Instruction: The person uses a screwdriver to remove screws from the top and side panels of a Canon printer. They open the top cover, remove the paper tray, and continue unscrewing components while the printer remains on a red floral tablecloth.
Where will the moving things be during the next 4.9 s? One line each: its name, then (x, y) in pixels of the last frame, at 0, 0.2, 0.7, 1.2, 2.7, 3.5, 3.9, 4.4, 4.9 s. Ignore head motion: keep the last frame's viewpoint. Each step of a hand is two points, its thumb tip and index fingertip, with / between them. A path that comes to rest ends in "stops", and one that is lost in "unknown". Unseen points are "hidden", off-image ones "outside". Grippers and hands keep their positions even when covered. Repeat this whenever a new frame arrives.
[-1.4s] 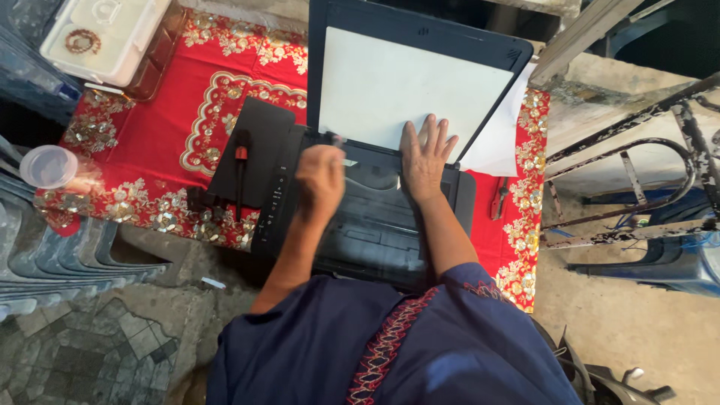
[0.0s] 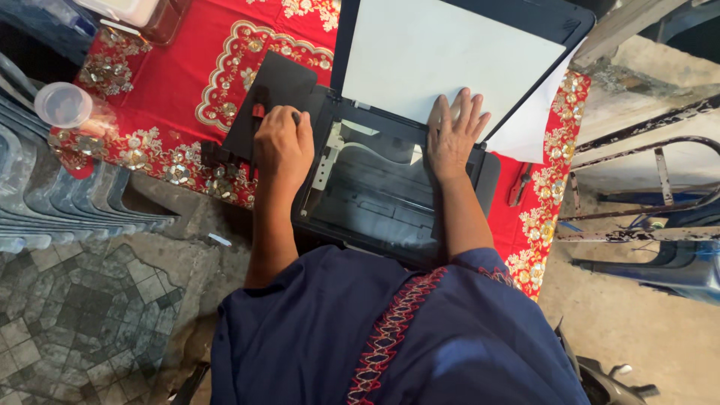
black brush with red collar: (295, 117) (302, 118) (355, 138) (317, 117) (318, 152) (322, 158) (322, 157) (313, 164) (329, 164)
crumpled white paper sheet: (531, 124) (531, 124) (531, 124) (531, 124) (480, 83) (487, 76) (535, 17) (541, 3) (431, 54)
left hand: (310, 114)/(303, 124) (312, 109)/(307, 116) (356, 123)/(350, 128) (283, 114)/(284, 112) (306, 127)/(309, 128) (312, 131)/(314, 131) (310, 130)/(311, 129) (301, 139)/(304, 139) (313, 135)/(315, 134)
right hand: (432, 128)/(442, 98) (433, 131)/(440, 98) (472, 120)/(487, 103) (514, 125)/(523, 116) (527, 151)/(518, 158) (536, 129)/(537, 119) (533, 97)/(565, 61) (539, 100)/(529, 68) (489, 95)/(487, 92)

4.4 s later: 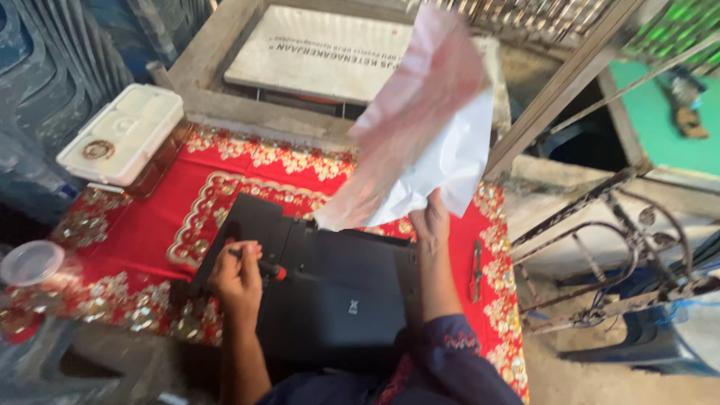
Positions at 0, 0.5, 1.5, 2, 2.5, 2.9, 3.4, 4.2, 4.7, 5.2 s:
black brush with red collar: (261, 264) (276, 263) (296, 219) (350, 219) (349, 216) (315, 210) (283, 210) (290, 215) (272, 212) (268, 213)
crumpled white paper sheet: (416, 129) (357, 172) (349, 164) (341, 165) stops
left hand: (249, 245)/(252, 245) (260, 241)/(262, 241) (293, 216)/(293, 220) (341, 216)/(341, 215) (356, 213)/(355, 213) (323, 208)/(323, 208) (279, 206)/(276, 207) (288, 210)/(286, 212) (262, 211)/(263, 209) (259, 212)/(259, 211)
right hand: (437, 189)/(425, 170) (409, 193)/(408, 192) (400, 207)/(420, 201) (393, 232)/(403, 219) (392, 232)/(403, 220) (389, 233)/(400, 221) (385, 231)/(399, 214) (365, 240)/(372, 224) (309, 225)/(304, 211) (322, 221)/(326, 217)

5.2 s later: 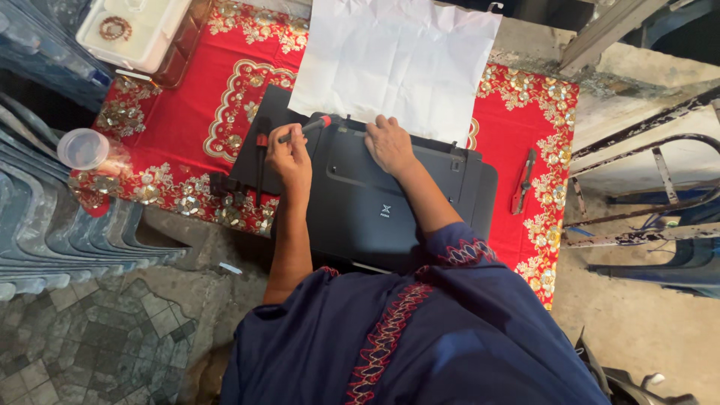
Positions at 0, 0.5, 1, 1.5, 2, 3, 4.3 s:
black brush with red collar: (307, 128) (325, 126) (382, 135) (366, 128) (385, 135) (326, 121) (329, 127)
left hand: (298, 127)/(297, 125) (314, 123)/(313, 121) (379, 131)/(377, 131) (365, 124)/(364, 126) (374, 130)/(374, 132) (314, 118)/(315, 116) (315, 133)/(317, 130)
right hand: (367, 138)/(371, 133) (419, 144)/(419, 143) (428, 143)/(428, 139) (425, 142)/(429, 138) (421, 142)/(429, 138) (409, 145)/(414, 153) (359, 133)/(366, 138)

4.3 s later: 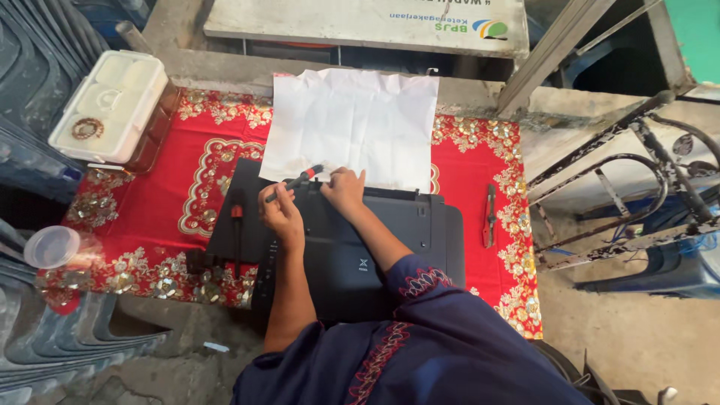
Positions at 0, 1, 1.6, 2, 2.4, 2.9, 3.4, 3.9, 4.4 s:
black brush with red collar: (294, 183) (299, 181) (292, 183) (344, 182) (347, 179) (292, 174) (294, 178) (372, 188) (244, 193)
left hand: (281, 191)/(282, 188) (286, 180)/(287, 179) (279, 183)/(281, 180) (341, 175)/(339, 178) (356, 175)/(356, 178) (287, 172)/(285, 173) (291, 172)/(289, 175) (361, 184)/(362, 186) (241, 188)/(240, 187)
right hand: (324, 186)/(332, 190) (366, 188)/(371, 192) (335, 188)/(340, 188) (406, 182)/(409, 177) (411, 181)/(411, 180) (402, 186)/(408, 183) (403, 185)/(412, 180) (406, 186)/(413, 179) (435, 198)/(447, 193)

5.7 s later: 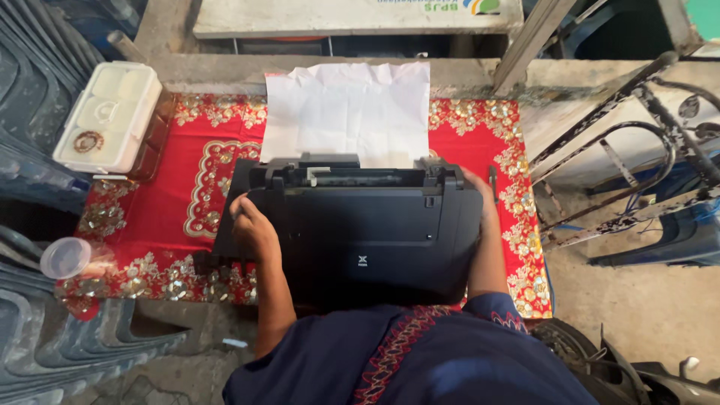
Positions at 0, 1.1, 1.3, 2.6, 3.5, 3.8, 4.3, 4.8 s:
black brush with red collar: hidden (225, 208) (304, 199) (372, 192) (377, 198) (380, 208) (363, 203) (361, 198)
left hand: (242, 202)/(246, 200) (221, 207)/(236, 199) (307, 189)/(309, 191) (378, 195)/(379, 189) (389, 197)/(388, 194) (391, 203)/(391, 199) (377, 199)/(375, 197) (372, 195)/(370, 193)
right hand: (467, 172)/(455, 168) (453, 179)/(451, 174) (450, 181)/(443, 172) (425, 183)/(420, 186) (420, 178)/(421, 183) (419, 175)/(418, 184) (416, 182)/(417, 184) (409, 182)/(418, 188)

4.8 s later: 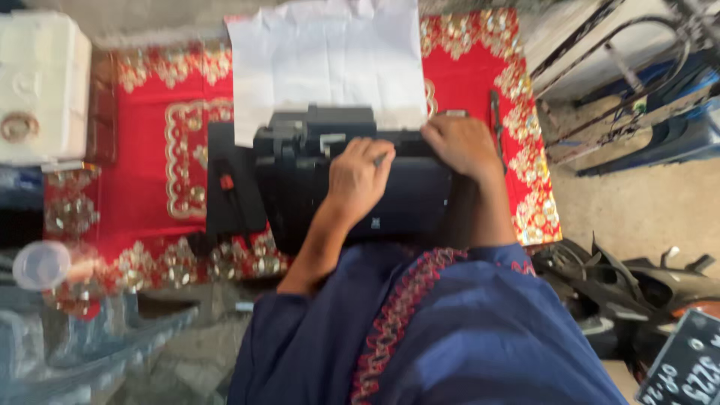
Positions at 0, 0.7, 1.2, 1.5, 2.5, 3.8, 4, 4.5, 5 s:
black brush with red collar: (379, 159) (352, 165) (329, 161) (326, 168) (299, 187) (371, 120) (404, 114) (324, 150) (269, 168)
black Canon printer: (369, 178) (372, 186) (371, 182) (373, 181) (369, 183) (394, 171) (397, 169) (384, 186) (365, 190)
left hand: (391, 154)/(388, 152) (362, 152)/(359, 149) (339, 161)/(337, 158) (330, 166)/(330, 164) (303, 173)/(303, 175) (386, 112)/(385, 125) (421, 109)/(421, 120) (326, 139)/(329, 147) (267, 152)/(271, 162)
right hand: (425, 131)/(432, 136) (432, 128)/(435, 129) (431, 131)/(436, 133) (431, 131)/(436, 134) (432, 130)/(436, 130) (443, 119)/(446, 127) (450, 120)/(447, 128) (426, 143)/(440, 147) (422, 147)/(432, 150)

